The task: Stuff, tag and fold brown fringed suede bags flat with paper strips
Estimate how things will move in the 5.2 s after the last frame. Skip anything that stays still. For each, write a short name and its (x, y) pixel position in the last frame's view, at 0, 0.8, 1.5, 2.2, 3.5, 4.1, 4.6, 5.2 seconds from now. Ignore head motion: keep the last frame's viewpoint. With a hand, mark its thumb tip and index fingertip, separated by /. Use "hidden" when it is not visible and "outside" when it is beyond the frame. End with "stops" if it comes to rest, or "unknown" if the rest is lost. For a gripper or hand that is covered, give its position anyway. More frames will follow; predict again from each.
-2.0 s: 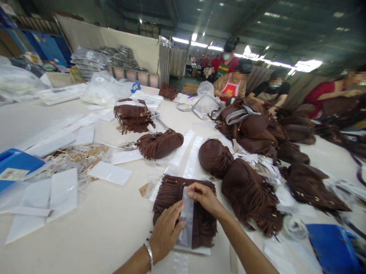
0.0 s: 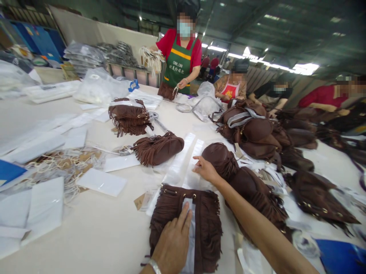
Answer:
translucent white paper strip: (190, 231) (190, 223) (190, 228) (190, 229) (187, 232) stops
left hand: (180, 236)/(191, 214) (181, 237)/(192, 215) (184, 234)/(192, 213) (186, 233)/(192, 212) (182, 223)/(189, 215) (179, 224)/(186, 204) (179, 221)/(186, 202) (178, 214)/(181, 205)
right hand: (194, 170)/(193, 160) (193, 169)/(193, 168) (191, 165)/(192, 167) (194, 185)/(196, 187) (189, 223)/(188, 225) (187, 227)/(186, 227) (186, 228)/(185, 228) (185, 229)/(185, 229)

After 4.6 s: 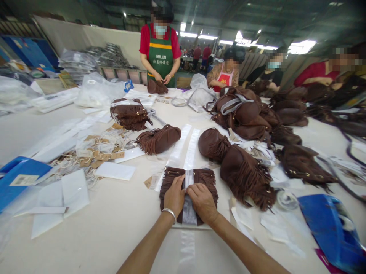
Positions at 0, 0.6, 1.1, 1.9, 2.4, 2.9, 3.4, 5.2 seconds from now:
left hand: (182, 190)/(186, 176) (181, 187)/(183, 179) (181, 182)/(182, 181) (186, 185)/(184, 180) (188, 184)/(186, 177) (181, 181)/(181, 175) (179, 183)/(182, 176) (184, 186)/(185, 187)

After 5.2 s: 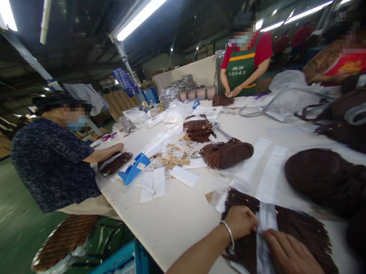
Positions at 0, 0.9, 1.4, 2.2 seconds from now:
translucent white paper strip: (266, 232) (267, 241) stops

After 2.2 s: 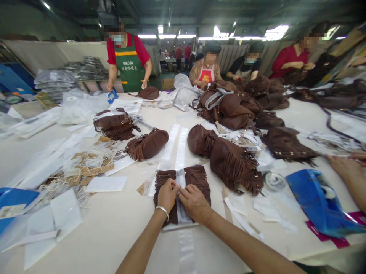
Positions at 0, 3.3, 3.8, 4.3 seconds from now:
small piece of clear tape: hidden outside (343, 231) (298, 226)
right hand: (180, 200)/(179, 197) outside unknown

